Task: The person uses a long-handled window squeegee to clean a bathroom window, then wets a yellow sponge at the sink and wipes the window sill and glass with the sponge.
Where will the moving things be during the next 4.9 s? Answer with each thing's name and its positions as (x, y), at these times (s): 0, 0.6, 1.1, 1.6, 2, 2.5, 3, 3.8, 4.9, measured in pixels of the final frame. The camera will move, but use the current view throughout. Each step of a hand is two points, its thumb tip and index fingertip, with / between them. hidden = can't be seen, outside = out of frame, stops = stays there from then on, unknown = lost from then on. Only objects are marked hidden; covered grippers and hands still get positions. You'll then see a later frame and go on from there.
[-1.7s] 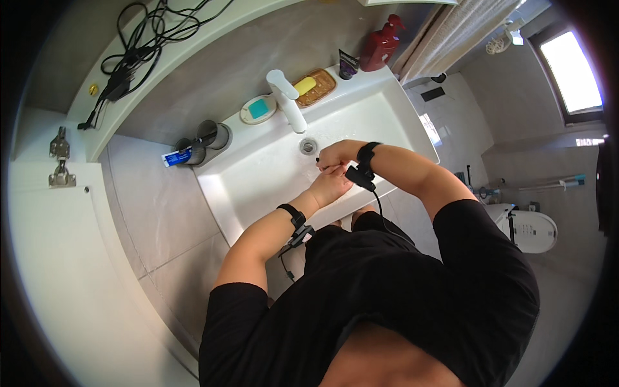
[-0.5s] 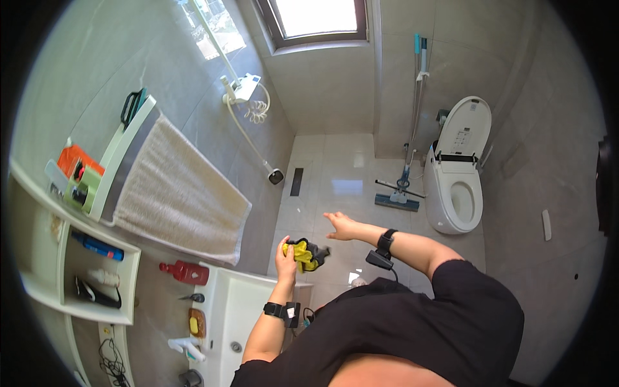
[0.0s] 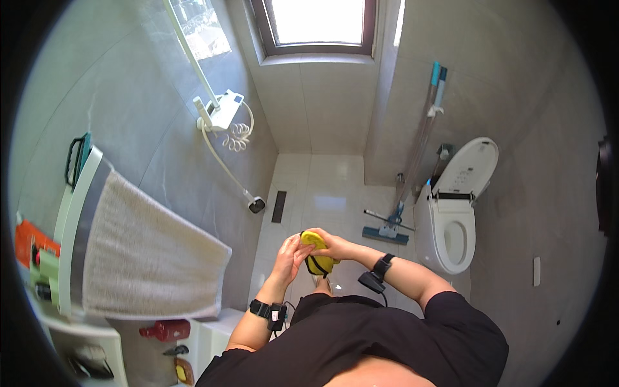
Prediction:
yellow and dark gray cleaning cloth: (316, 253) (382, 191) (296, 50) (268, 64) (247, 9) (268, 61) (344, 63) (304, 59) (356, 63)
left hand: (295, 237)/(299, 235) (286, 157)/(289, 158) (276, 117)/(277, 118) (263, 113)/(264, 114) (269, 103)/(271, 105) (270, 98)/(272, 99) (282, 63)/(284, 62) stops
right hand: (311, 253)/(308, 231) (387, 179)/(383, 179) (299, 59)/(299, 53) (263, 70)/(266, 65) (240, 18)/(245, 7) (263, 70)/(265, 62) (350, 66)/(352, 62) (306, 64)/(302, 61) (351, 66)/(352, 64)

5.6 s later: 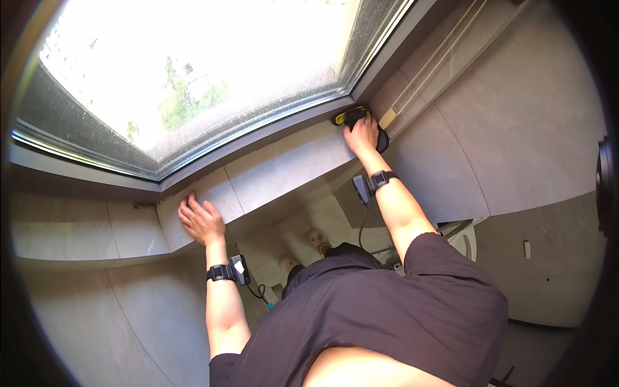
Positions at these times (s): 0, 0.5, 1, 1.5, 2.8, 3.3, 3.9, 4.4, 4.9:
yellow and dark gray cleaning cloth: (358, 122) (260, 166) (346, 108) (286, 136) (174, 195) (259, 159) (128, 162) (492, 11) (508, 11)
left hand: (205, 203)/(191, 194) (205, 202)/(191, 194) (207, 202)/(193, 194) (207, 204)/(194, 193) (213, 207)/(191, 202) (213, 201)/(198, 198) (214, 204)/(201, 201) (215, 204)/(199, 198) (221, 219)/(208, 214)
right hand: (348, 127)/(365, 112) (267, 175)/(264, 161) (345, 119)/(347, 101) (304, 130)/(287, 123) (186, 200)/(167, 186) (259, 145)/(238, 138) (158, 155)/(137, 166) outside/(531, 1) unknown

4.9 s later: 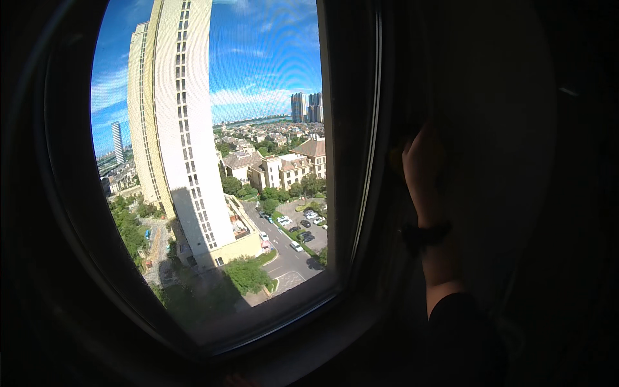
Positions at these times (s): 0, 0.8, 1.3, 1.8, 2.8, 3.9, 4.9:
yellow and dark gray cleaning cloth: (399, 157) (405, 162) (408, 165) (418, 154) (369, 139) (324, 157) (158, 207)
dark-framed window sash with handle: (218, 160) (209, 160) (205, 163) (197, 173) (211, 174) (211, 232) (211, 232)
left hand: (249, 379)/(237, 374) (262, 309)/(213, 286) (265, 317)/(211, 295) (259, 317)/(197, 293) unknown
right hand: (412, 135)/(428, 118) (415, 139)/(427, 132) (412, 134)/(433, 118) (420, 118)/(437, 115) (363, 106)/(382, 95) (318, 138)/(312, 128) (126, 255)/(106, 244)

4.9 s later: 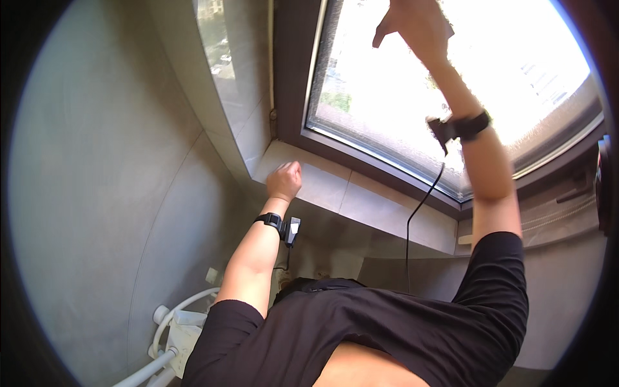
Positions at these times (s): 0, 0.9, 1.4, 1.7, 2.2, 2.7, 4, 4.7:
yellow and dark gray cleaning cloth: (443, 27) (324, 131) (346, 142) (421, 188) (446, 145) hidden (437, 72) (477, 120)
right hand: (375, 27)/(362, 6) (313, 146)/(307, 136) (340, 155)/(333, 144) (424, 197)/(419, 183) (459, 154)/(468, 138) unknown

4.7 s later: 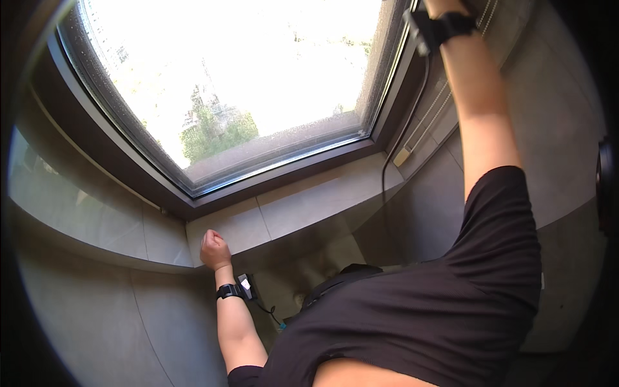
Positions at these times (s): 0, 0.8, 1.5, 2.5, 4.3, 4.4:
yellow and dark gray cleaning cloth: (319, 64) (382, 74) hidden hidden (154, 138) (155, 138)
left hand: (213, 237)/(218, 238) (221, 236)/(226, 237) (238, 224)/(238, 223) (246, 201)/(247, 201) (304, 313)/(309, 309) (302, 311)/(307, 307)
right hand: outside (347, 81)/(376, 61) unknown

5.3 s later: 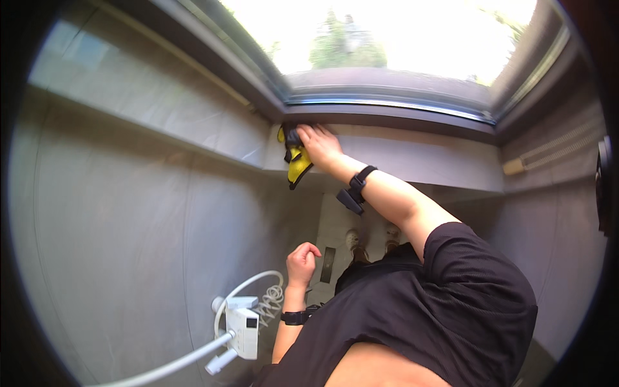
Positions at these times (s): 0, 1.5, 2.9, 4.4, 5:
yellow and dark gray cleaning cloth: (297, 153) hidden hidden (479, 268) (411, 142)
left hand: (309, 253)/(316, 254) (368, 147)/(361, 132) (369, 146)/(363, 131) (359, 202)/(371, 194) (326, 344)/(324, 341)

